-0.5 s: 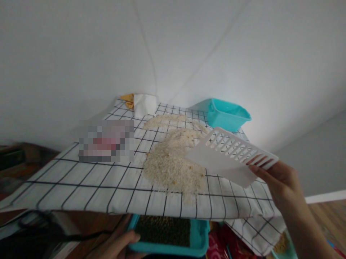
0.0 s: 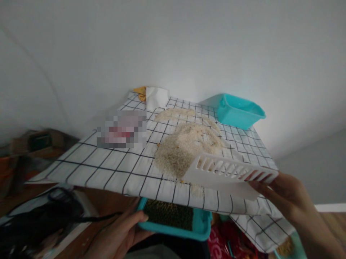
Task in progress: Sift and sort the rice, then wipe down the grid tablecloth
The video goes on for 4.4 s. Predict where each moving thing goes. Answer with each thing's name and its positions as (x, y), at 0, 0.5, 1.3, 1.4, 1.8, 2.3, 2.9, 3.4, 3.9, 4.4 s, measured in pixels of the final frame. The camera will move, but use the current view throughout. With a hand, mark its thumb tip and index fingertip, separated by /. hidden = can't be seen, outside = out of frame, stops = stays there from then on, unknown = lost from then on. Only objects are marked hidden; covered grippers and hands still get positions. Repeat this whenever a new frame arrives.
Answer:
white slotted plastic basket: (230, 175) (230, 182) (200, 139) (186, 140) (173, 141) (166, 147) (167, 157) (178, 179) (213, 178) (209, 179)
teal tray of green beans: (174, 219) (174, 219) (160, 216) (157, 215) (152, 213) (146, 211) (144, 209) (146, 212) (153, 216) (158, 218)
left hand: (150, 215)/(148, 210) (148, 215)/(148, 210) (134, 214)/(135, 208) (129, 215)/(131, 207) (122, 215)/(125, 197) (117, 214)/(119, 202) (115, 214)/(118, 206) (116, 216)/(124, 201) (123, 218)/(130, 206) (130, 220)/(131, 216)
right hand: (249, 178)/(242, 182) (249, 186)/(242, 191) (216, 145)/(211, 150) (203, 140)/(203, 151) (187, 137)/(191, 150) (183, 145)/(183, 158) (185, 157)/(182, 169) (198, 180)/(191, 188) (230, 188)/(223, 183) (227, 189)/(220, 187)

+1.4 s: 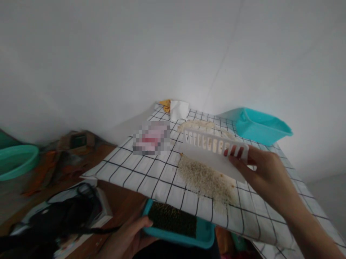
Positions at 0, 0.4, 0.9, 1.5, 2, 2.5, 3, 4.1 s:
white slotted plastic basket: (214, 153) (202, 153) (197, 158) (197, 168) (205, 190) (239, 194) (235, 195) (277, 195)
teal tray of green beans: (178, 224) (172, 221) (169, 218) (167, 216) (169, 219) (176, 224) (181, 227) hidden
left hand: (153, 219)/(154, 211) (148, 218)/(148, 200) (144, 216)/(145, 204) (142, 215)/(144, 208) (144, 217)/(150, 204) (151, 221)/(155, 210) (157, 224)/(157, 220) unknown
right hand: (232, 155)/(231, 165) (217, 151)/(219, 163) (214, 158)/(213, 170) (215, 170)/(211, 181) (227, 194)/(219, 202) (260, 208)/(250, 202) (257, 208)/(247, 205) (298, 208)/(291, 199)

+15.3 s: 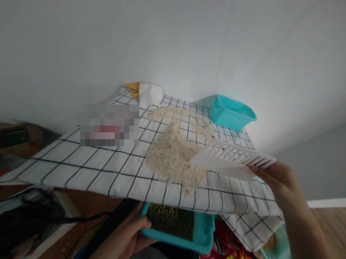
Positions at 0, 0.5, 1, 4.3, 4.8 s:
white slotted plastic basket: (232, 159) (233, 171) (234, 177) (239, 153) (246, 173)
right hand: (249, 165)/(244, 161) (250, 174)/(244, 174) (252, 183)/(246, 182) (254, 164)/(251, 161) (264, 182)/(260, 177)

